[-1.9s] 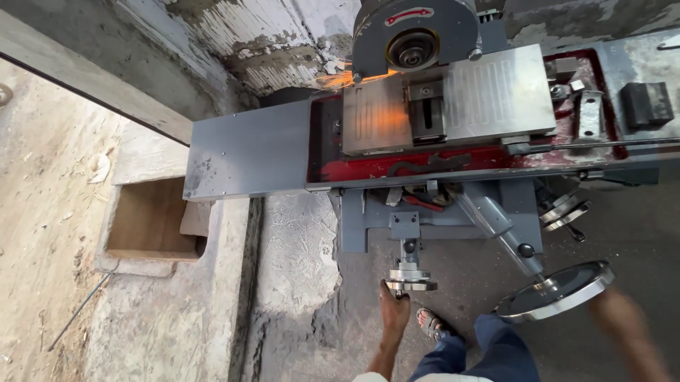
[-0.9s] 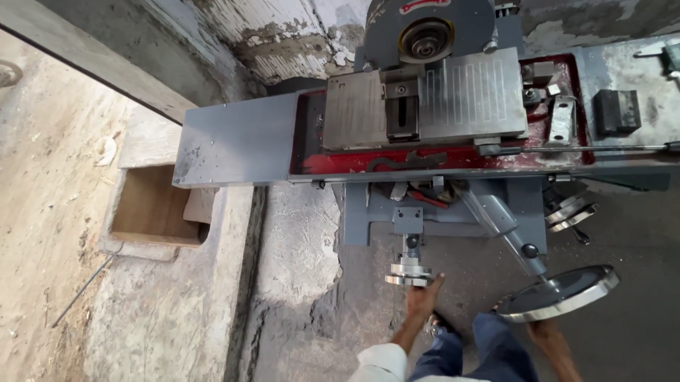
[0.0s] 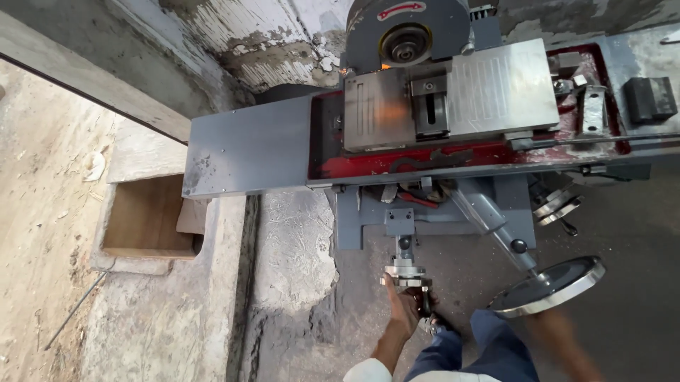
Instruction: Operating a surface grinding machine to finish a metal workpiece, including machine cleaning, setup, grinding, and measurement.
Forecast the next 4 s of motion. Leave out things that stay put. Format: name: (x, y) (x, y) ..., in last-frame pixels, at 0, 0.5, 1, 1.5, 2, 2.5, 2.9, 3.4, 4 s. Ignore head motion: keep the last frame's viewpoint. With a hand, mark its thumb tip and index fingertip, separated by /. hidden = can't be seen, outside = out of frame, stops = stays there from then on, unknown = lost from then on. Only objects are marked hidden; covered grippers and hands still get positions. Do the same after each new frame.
large chrome-rimmed handwheel: (547, 286) (549, 279) (548, 287) (553, 288) (547, 294) (546, 294) (548, 297) (502, 291) (551, 290)
small chrome handwheel with dial: (405, 279) (407, 276) (405, 281) (408, 282) (405, 284) (404, 285) (404, 286) (378, 277) (412, 278)
left hand: (382, 278)/(429, 285) (383, 275)/(400, 287) (414, 293)/(381, 284) (398, 280)/(432, 287) (385, 281)/(396, 293) (424, 287)/(438, 298) (425, 314)/(438, 320) (396, 283)/(394, 282) (421, 290)/(381, 273)
right hand: (533, 307)/(539, 303) (518, 318)/(518, 306) (595, 286)/(587, 299) (554, 308)/(558, 300) (521, 326)/(519, 316) (596, 299)/(596, 298) (595, 308)/(599, 322) (468, 324)/(466, 338) (525, 320)/(524, 324)

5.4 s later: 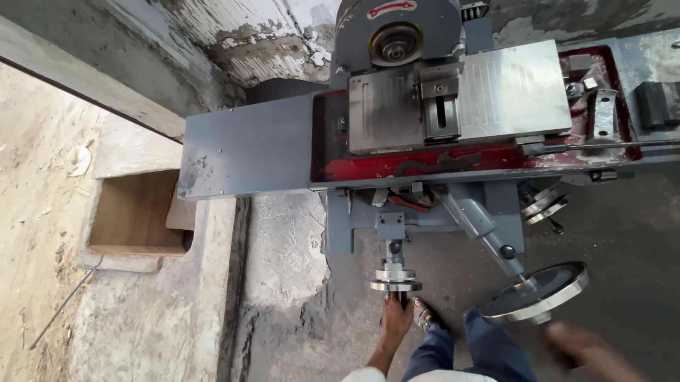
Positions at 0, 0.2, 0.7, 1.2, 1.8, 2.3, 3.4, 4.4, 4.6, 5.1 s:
large chrome-rimmed handwheel: (534, 292) (532, 292) (485, 298) (454, 316) (463, 285) stops
small chrome handwheel with dial: (395, 283) (391, 284) (346, 287) stops
yellow-backed piece of sandpaper: hidden hidden hidden hidden hidden hidden (523, 115) (448, 72) (455, 70) (434, 76)
left hand: (409, 298)/(402, 288) (414, 313)/(409, 301) (555, 327)/(555, 319) (432, 318)/(437, 310) (420, 277)/(420, 278) (453, 186)/(450, 182) (488, 117)/(498, 118) (431, 278)/(430, 282) stops
right hand: (552, 322)/(553, 333) (575, 293)/(575, 299) (551, 312)/(549, 310) (529, 237)/(520, 229) (494, 174)/(490, 170) (527, 160)/(517, 156) (522, 126)/(519, 121) (449, 69)/(449, 69) (454, 68)/(456, 68) (441, 71)/(443, 75)

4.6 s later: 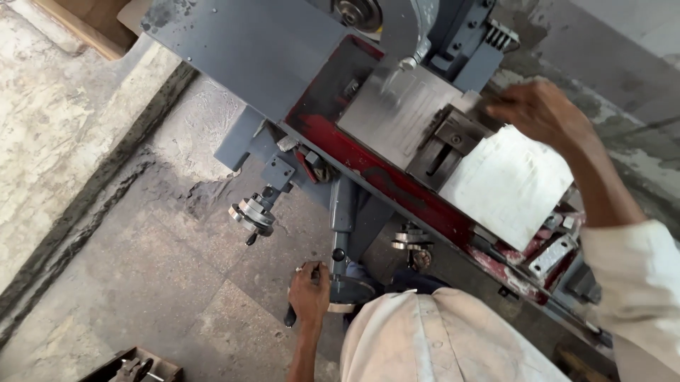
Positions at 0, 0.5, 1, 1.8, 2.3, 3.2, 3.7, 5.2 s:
yellow-backed piece of sandpaper: (489, 105) (466, 95) (487, 110) (481, 105) (451, 83) (483, 119) (453, 108) (499, 120)
left hand: (324, 263)/(321, 264) (327, 264)/(325, 267) (329, 264)/(326, 267) (330, 265)/(326, 264) (331, 264)/(328, 265) (334, 265)/(331, 265) (348, 265)/(343, 267) (342, 250)/(348, 243)
right hand: (488, 104)/(491, 102) (475, 97)/(475, 100) (486, 104)/(486, 109) (482, 103)/(482, 106) (461, 85)/(459, 89) (490, 125)/(483, 113) (464, 131)/(464, 104) (499, 118)/(499, 118)

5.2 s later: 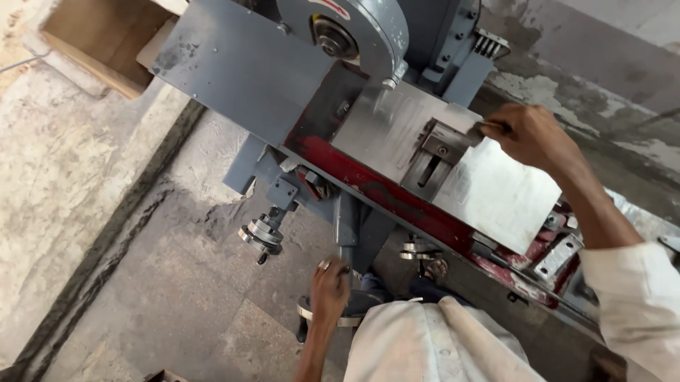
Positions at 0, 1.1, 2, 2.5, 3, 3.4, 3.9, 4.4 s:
yellow-backed piece of sandpaper: (483, 129) (471, 118) (469, 118) (455, 109) (466, 117) (473, 122) (539, 147) (551, 145)
left hand: (343, 269)/(347, 262) (335, 287)/(337, 285) (336, 287)/(338, 286) (337, 288)/(339, 286) (338, 287)/(341, 285) (369, 185)/(377, 179) (448, 121)/(458, 113) (463, 128)/(483, 120)
right hand: (482, 128)/(484, 127) (473, 115)/(476, 115) (469, 115)/(470, 116) (462, 109)/(458, 110) (464, 113)/(462, 112) (470, 121)/(468, 118) (535, 154)/(530, 148) (549, 142)/(542, 143)

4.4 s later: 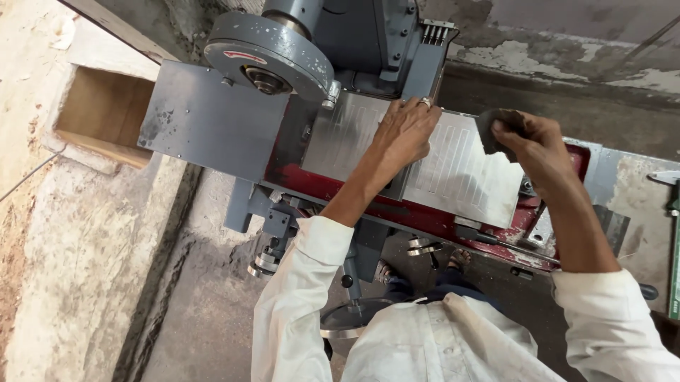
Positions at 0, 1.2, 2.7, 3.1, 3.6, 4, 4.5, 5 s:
yellow-backed piece of sandpaper: (497, 131) (411, 116) (386, 129) (386, 136) (447, 145) (456, 145) (446, 153) (444, 167)
left hand: (414, 130)/(432, 119) (334, 310)/(337, 308) (336, 309)/(338, 306) (339, 312)/(341, 310) (351, 301)/(352, 296) (429, 177)/(434, 171) (423, 160)/(424, 161) (420, 184)/(425, 173)
right hand: (494, 128)/(489, 130) (414, 116)/(416, 115) (399, 142)/(397, 126) (393, 142)/(390, 121) (439, 141)/(440, 136) (462, 129)/(448, 128) (449, 156)/(434, 144) (472, 143)/(433, 147)

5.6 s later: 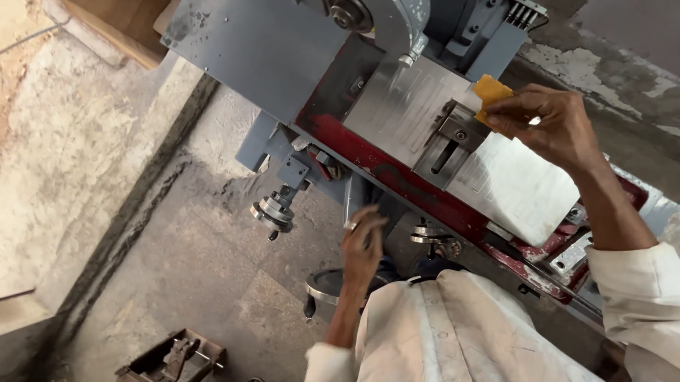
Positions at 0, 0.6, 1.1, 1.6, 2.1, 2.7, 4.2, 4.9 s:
yellow-backed piece of sandpaper: (492, 100) (467, 80) (476, 88) (444, 77) (468, 89) (458, 93) (466, 91) (479, 105)
left hand: (377, 227)/(383, 222) (341, 268)/(343, 263) (343, 267)/(345, 265) stops
right hand: (494, 120)/(491, 108) (468, 102)/(473, 96) (473, 107)/(476, 101) (455, 105)/(462, 99) (462, 114)/(476, 111) (463, 113)/(474, 114) (471, 118)/(481, 112) (485, 127)/(495, 123)

